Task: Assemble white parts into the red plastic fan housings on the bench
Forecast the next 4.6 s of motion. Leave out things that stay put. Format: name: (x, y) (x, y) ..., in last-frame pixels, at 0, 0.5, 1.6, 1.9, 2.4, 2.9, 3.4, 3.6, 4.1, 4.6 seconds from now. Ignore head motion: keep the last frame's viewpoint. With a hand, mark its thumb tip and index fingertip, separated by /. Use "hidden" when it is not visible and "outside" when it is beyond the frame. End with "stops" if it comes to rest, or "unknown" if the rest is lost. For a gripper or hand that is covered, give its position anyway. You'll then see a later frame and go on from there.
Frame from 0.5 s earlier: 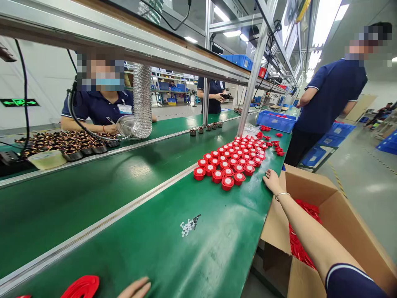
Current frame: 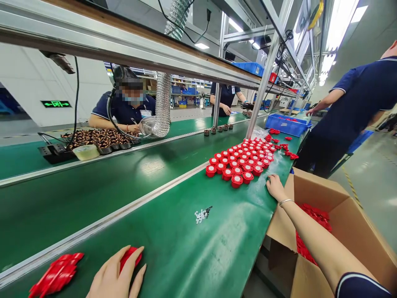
red plastic fan housing: (132, 265) (145, 271) (163, 278) (163, 277) (164, 278) (166, 278) (166, 273) (162, 273) (155, 278) (160, 276)
right hand: (263, 179)/(265, 174) (263, 178)/(264, 174) (202, 228)/(201, 228) (196, 233)/(196, 236) (171, 273)/(167, 279) (179, 258)/(176, 261) (209, 208)/(208, 209) (208, 209)/(212, 212) (168, 269)/(165, 273) (178, 275)/(157, 275)

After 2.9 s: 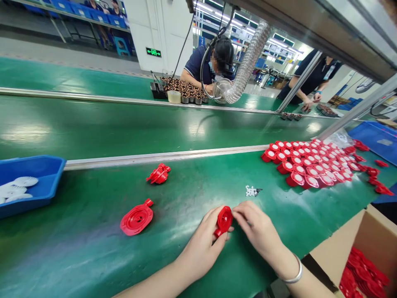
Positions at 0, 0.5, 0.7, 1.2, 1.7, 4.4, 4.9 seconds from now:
left hand: (225, 230)/(228, 208) (234, 227)/(228, 208) (235, 226)/(229, 209) (233, 229)/(230, 210) (231, 231)/(229, 210) unknown
right hand: (239, 213)/(233, 214) (264, 189)/(260, 190) (265, 190)/(264, 195) (228, 215)/(225, 217) (232, 224)/(222, 214) (358, 171)/(370, 176) unknown

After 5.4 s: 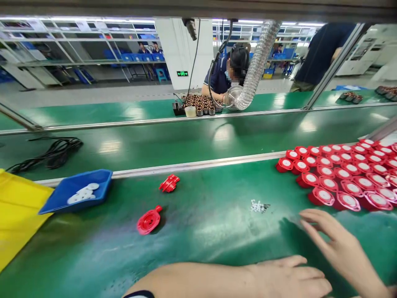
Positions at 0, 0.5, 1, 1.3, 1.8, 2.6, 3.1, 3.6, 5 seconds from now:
red plastic fan housing: (149, 221) (160, 220) (212, 252) (213, 244) (216, 248) (220, 249) (218, 245) (218, 245) (222, 245)
left hand: outside (164, 226)/(170, 212) (212, 238)/(224, 251) (213, 254)/(221, 231) (213, 249)/(220, 230) (216, 269)/(223, 235) (215, 263)/(221, 234) (221, 257)/(225, 236) (219, 267)/(223, 247)
right hand: (295, 224)/(292, 218) (255, 212)/(255, 213) (253, 213)/(251, 214) (253, 215)/(252, 216) (251, 216)/(250, 216) (218, 260)/(210, 252) (223, 252)/(214, 243) (269, 207)/(270, 206) (232, 264)/(216, 248)

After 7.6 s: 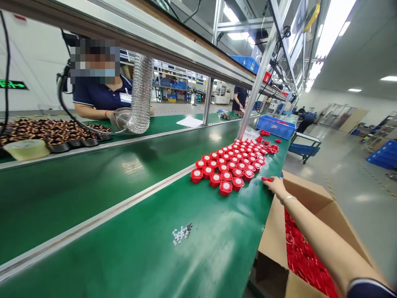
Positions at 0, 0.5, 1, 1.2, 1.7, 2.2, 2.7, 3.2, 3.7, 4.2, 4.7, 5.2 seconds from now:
small white plastic pin: hidden hidden hidden hidden hidden hidden hidden hidden (157, 286) outside outside outside
right hand: (264, 175)/(266, 175) (261, 172)/(263, 170) (217, 231)/(213, 225) (193, 242)/(187, 240) (177, 251)/(174, 248) (175, 257)/(174, 253) (175, 255)/(175, 251) (174, 256)/(174, 254) (162, 284)/(162, 291) outside outside (187, 238)/(188, 237)

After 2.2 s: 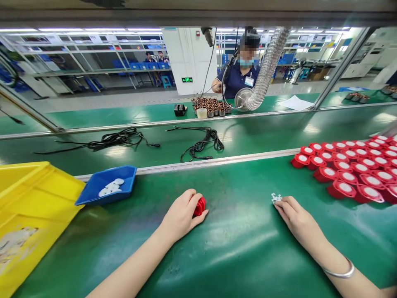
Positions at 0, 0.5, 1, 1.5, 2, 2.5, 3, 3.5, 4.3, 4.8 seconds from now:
red plastic fan housing: (198, 204) (204, 199) (200, 199) (244, 232) (247, 236) (245, 233) (242, 231) (242, 230) (244, 230) (245, 228)
red plastic fan housing: (198, 212) (204, 206) (200, 205) (196, 204) stops
small white plastic pin: hidden hidden hidden (271, 213) (243, 233) (241, 230) (240, 227) (242, 228) hidden hidden
left hand: (205, 209)/(204, 196) (206, 201)/(207, 194) (207, 197)/(210, 195) (263, 251)/(249, 228) (245, 245)/(247, 223) (243, 241)/(245, 221) (246, 237)/(245, 219) (247, 237)/(246, 220) (244, 242)/(247, 224) (246, 242)/(247, 225)
right hand: (277, 207)/(273, 205) (277, 207)/(273, 205) (277, 207)/(273, 206) (276, 214)/(273, 218) (249, 237)/(242, 236) (245, 235)/(243, 241) (291, 202)/(289, 203) (288, 197)/(288, 202) (246, 231)/(240, 230) (256, 242)/(240, 227)

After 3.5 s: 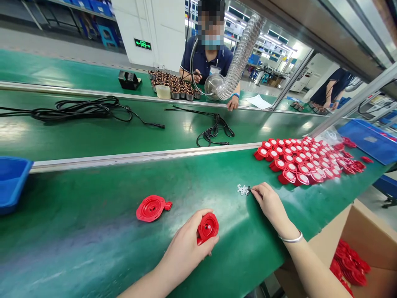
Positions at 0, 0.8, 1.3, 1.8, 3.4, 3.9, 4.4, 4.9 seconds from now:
red plastic fan housing: (208, 227) (206, 229) (207, 227) (206, 226) (316, 199) hidden hidden hidden
red plastic fan housing: (151, 208) (151, 208) (151, 208) (151, 208) (151, 208) (151, 208) (151, 208) (163, 215)
left hand: (214, 236)/(213, 216) (211, 243)/(214, 222) (213, 242)/(214, 223) (213, 241)/(213, 221) unknown
right hand: (252, 189)/(251, 192) (213, 230)/(207, 230) (223, 238)/(207, 228) (222, 238)/(207, 225) (307, 198)/(312, 192) (333, 181)/(336, 181) (312, 188)/(313, 182) (245, 186)/(241, 186)

